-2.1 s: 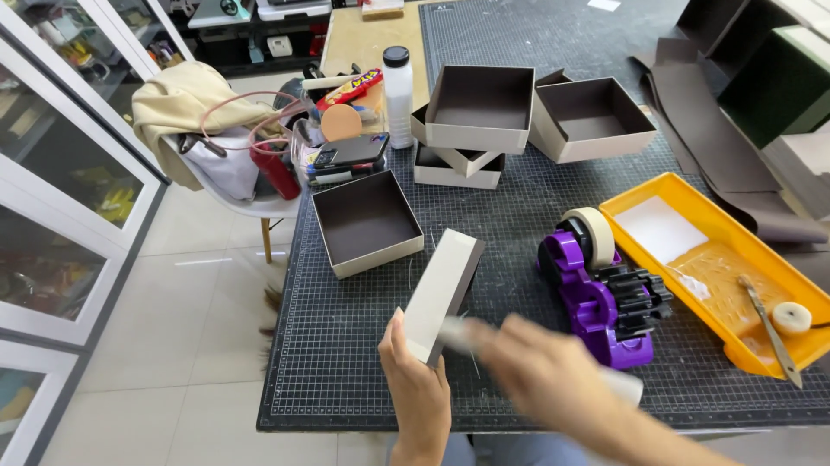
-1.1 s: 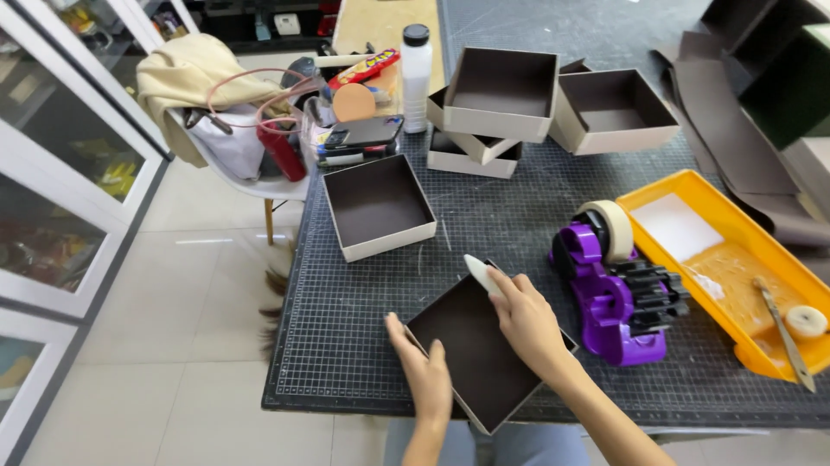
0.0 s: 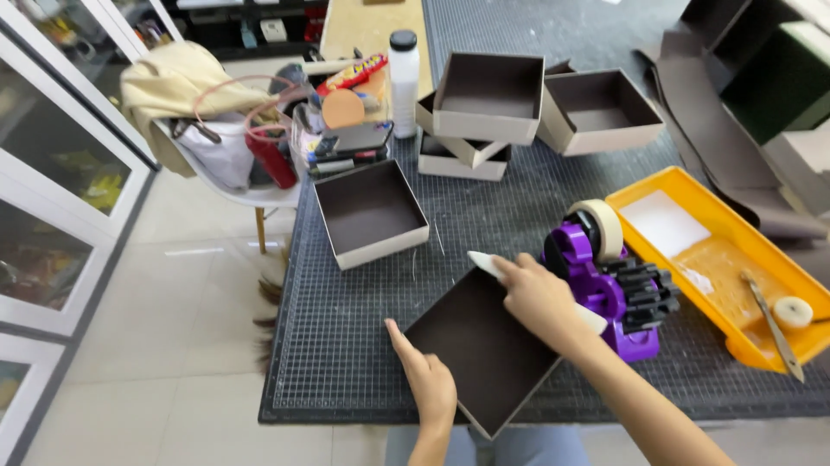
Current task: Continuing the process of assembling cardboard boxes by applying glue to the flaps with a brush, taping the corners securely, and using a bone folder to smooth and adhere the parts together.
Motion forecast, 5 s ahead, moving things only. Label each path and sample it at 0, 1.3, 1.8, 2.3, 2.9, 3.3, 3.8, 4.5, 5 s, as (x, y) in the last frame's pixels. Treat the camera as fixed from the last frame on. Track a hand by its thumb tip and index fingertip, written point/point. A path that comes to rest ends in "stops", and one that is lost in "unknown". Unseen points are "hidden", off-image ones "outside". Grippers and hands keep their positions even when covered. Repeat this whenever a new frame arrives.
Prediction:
grey cardboard box with dark lining: (482, 347) (479, 202) (473, 191) stops
grey cardboard box with dark lining: (488, 97) (488, 97) (475, 69) (452, 277) hidden hidden hidden (442, 339) (456, 327)
white bone folder: (537, 293) (528, 320) stops
wooden-handled glue brush: (773, 325) (773, 325) (773, 325) (773, 325) (777, 327) (695, 248) (721, 275) (735, 299) (787, 286)
right hand: (519, 290)/(496, 261) (509, 246)/(500, 244) (497, 135)/(496, 112) (461, 374)/(456, 376) (779, 341)/(790, 332) (658, 244)/(666, 244) (689, 276)/(697, 282) (706, 295)/(713, 315) (766, 264)/(746, 271)

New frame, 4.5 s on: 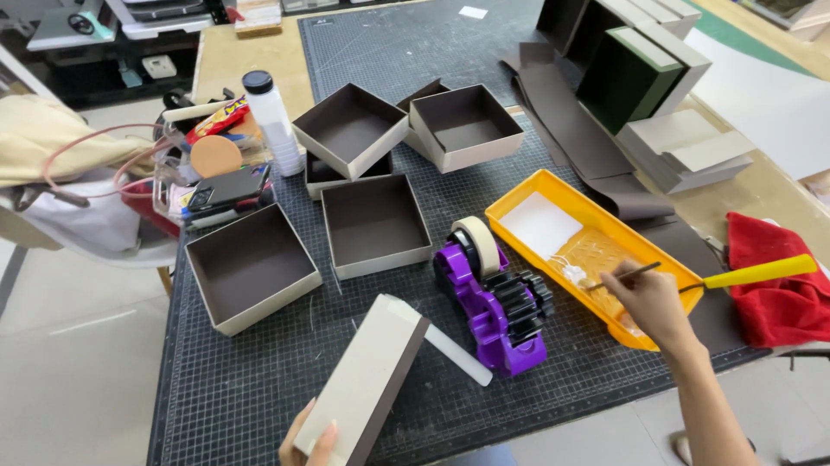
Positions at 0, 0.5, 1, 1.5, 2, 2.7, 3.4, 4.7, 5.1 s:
grey cardboard box with dark lining: (364, 382) (379, 368) (383, 365) (383, 367) (381, 365) (389, 360) (391, 360) (380, 370) (379, 369)
wooden-handled glue brush: (622, 277) (654, 261) outside (488, 397) (512, 328) (497, 415) (501, 421) (512, 289) (488, 263)
left hand: (345, 437)/(328, 421) (357, 436)/(343, 404) (360, 436)/(349, 404) (354, 437)/(349, 406) (356, 438)/(348, 406) (365, 435)/(356, 400) (362, 432)/(358, 402) (361, 444)/(345, 412) (358, 436)/(345, 410)
right hand: (602, 277)/(611, 293) (638, 243)/(625, 251) (396, 463)/(399, 457) (437, 374)/(436, 373) (462, 314)/(469, 324) (443, 384)/(443, 388) (443, 392)/(445, 390) (468, 294)/(469, 318) (452, 278)/(456, 301)

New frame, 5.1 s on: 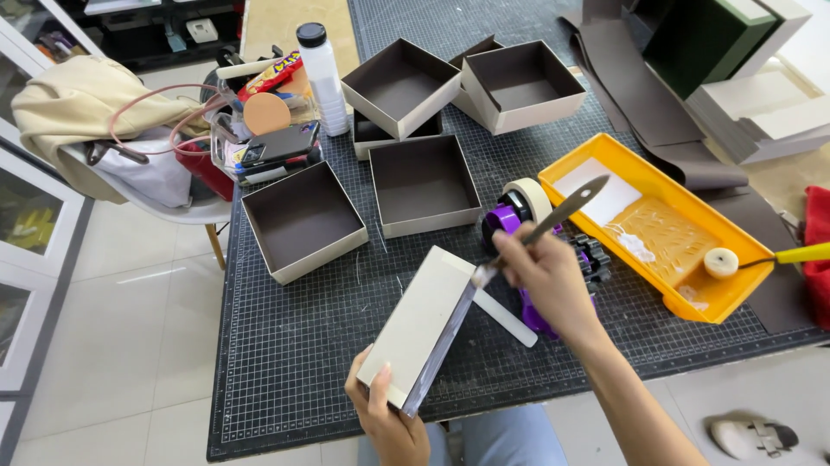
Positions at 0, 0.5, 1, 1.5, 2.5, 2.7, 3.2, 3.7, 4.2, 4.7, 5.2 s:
grey cardboard box with dark lining: (420, 329) (421, 330) (422, 328) (424, 326) (427, 321) (428, 322) (431, 321) (429, 325) (427, 322) (413, 344) (419, 351)
white bone folder: (493, 308) (493, 308) (493, 308) (493, 308) (493, 308) (493, 308) (493, 308) (493, 308) (493, 308) (493, 308) (476, 286)
wooden-handled glue brush: (542, 228) (553, 218) (569, 237) (544, 378) (521, 433) (461, 461) outside (540, 366) (581, 243) (704, 271) (698, 278)
left hand: (397, 391)/(385, 365) (397, 393)/(385, 367) (398, 390)/(385, 366) (402, 394)/(389, 364) (398, 383)/(391, 360) (404, 387)/(392, 360) (403, 402)/(392, 363) (408, 387)/(396, 362) (404, 381)/(392, 362) (337, 324)/(339, 311) (341, 323)/(322, 313)
right hand: (500, 242)/(502, 266) (514, 225)/(515, 251) (527, 238)/(518, 257) (483, 368)/(478, 390) (473, 388)/(466, 396) (440, 435)/(434, 434) (433, 450)/(436, 455) (481, 364)/(477, 379) (532, 239)/(529, 258) (722, 267)/(683, 233) (474, 297)/(486, 269)

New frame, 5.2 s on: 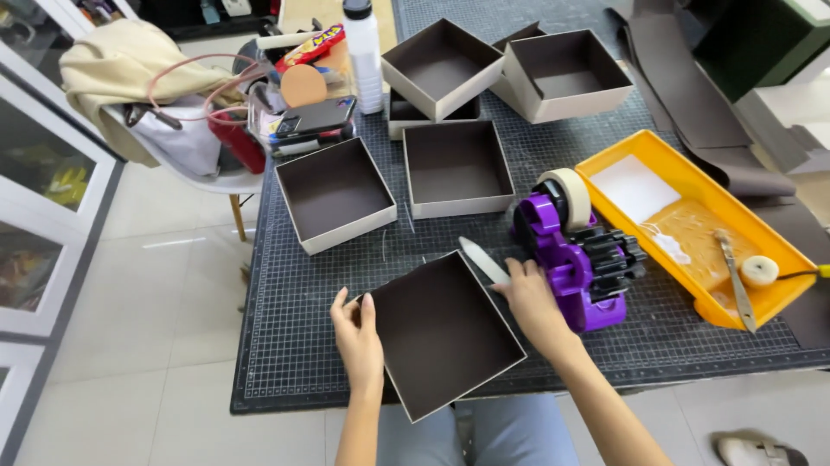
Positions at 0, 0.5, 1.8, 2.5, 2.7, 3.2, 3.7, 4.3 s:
grey cardboard box with dark lining: (438, 334) (422, 340) (452, 329) (448, 335) (446, 338) (443, 344) (443, 348) (434, 353)
white bone folder: (499, 276) (457, 309) (400, 340) (535, 272) (507, 290) (483, 294) stops
left hand: (364, 299)/(345, 289) (364, 296)/(349, 293) (363, 298)/(334, 296) (380, 291)/(340, 288) (389, 289)/(347, 263) (440, 280)/(442, 282) (433, 280)/(440, 282) (387, 295)/(394, 296)
right hand: (495, 287)/(509, 260) (459, 319)/(449, 278) (408, 337)/(392, 305) (536, 279)/(531, 249) (505, 278)/(502, 264) (462, 279)/(452, 271) (463, 274)/(455, 277) (409, 291)/(411, 300)

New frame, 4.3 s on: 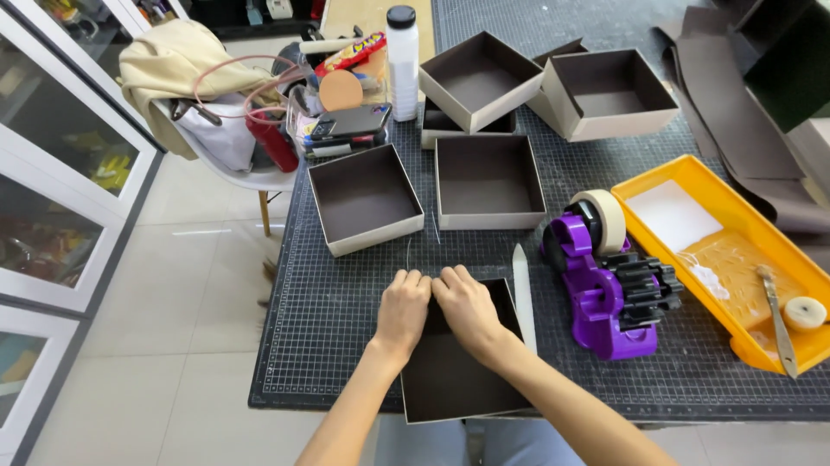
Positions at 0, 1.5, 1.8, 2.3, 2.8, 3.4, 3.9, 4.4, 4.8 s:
grey cardboard box with dark lining: (460, 352) (466, 346) (469, 347) (480, 351) (478, 350) (484, 348) (456, 300) (488, 314) (487, 313)
white bone folder: (524, 302) (524, 302) (524, 302) (517, 286) (463, 307) (454, 325) (556, 303) (619, 393) (621, 384)
left hand: (417, 292)/(423, 293) (406, 286)/(405, 292) (408, 285)/(409, 292) (415, 331)/(393, 301) (418, 334)/(400, 312) (417, 335)/(406, 313) (423, 319)/(416, 310) (477, 358)/(451, 342) (479, 361)/(451, 344)
right hand: (440, 289)/(441, 297) (492, 275)/(490, 288) (494, 272)/(489, 282) (514, 280)/(534, 260) (495, 303)/(493, 272) (473, 320)/(440, 284) (569, 311)/(550, 264) (569, 385)/(552, 341) (580, 378)/(546, 330)

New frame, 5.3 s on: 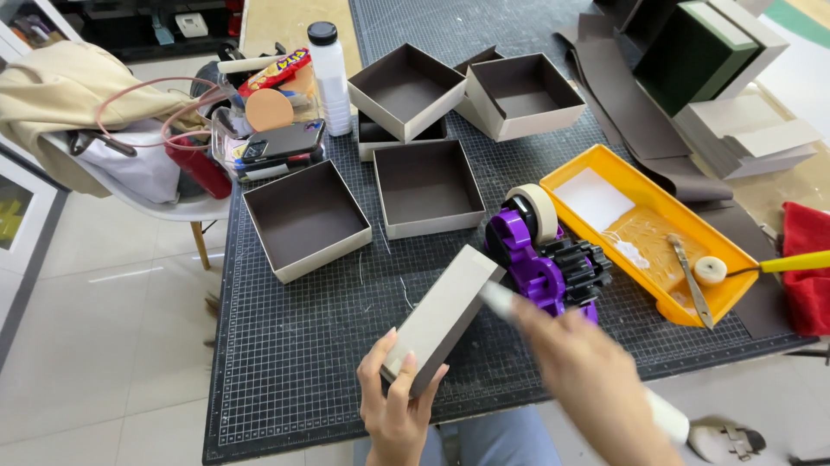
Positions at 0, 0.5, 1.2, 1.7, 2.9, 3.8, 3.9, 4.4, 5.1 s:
grey cardboard box with dark lining: (442, 320) (437, 317) (443, 317) (444, 311) (440, 310) (436, 290) (448, 284) (454, 283) (439, 305)
white bone folder: (584, 362) (578, 337) (595, 312) (562, 367) (527, 397) (461, 301) (437, 317) (381, 326) (571, 309)
left hand: (443, 369)/(414, 358) (444, 364)/(415, 356) (441, 367)/(413, 357) (434, 363)/(416, 351) (434, 355)/(414, 350) (443, 354)/(416, 330) (427, 352)/(414, 323) (434, 350)/(408, 323) (442, 353)/(417, 333)
right hand: (531, 339)/(513, 302) (526, 311)/(515, 283) (540, 287)/(522, 266) (521, 354)/(503, 320) (488, 393)/(457, 365) (440, 360)/(440, 356) (431, 364)/(419, 349) (415, 349)/(417, 369) (512, 287)/(484, 260)

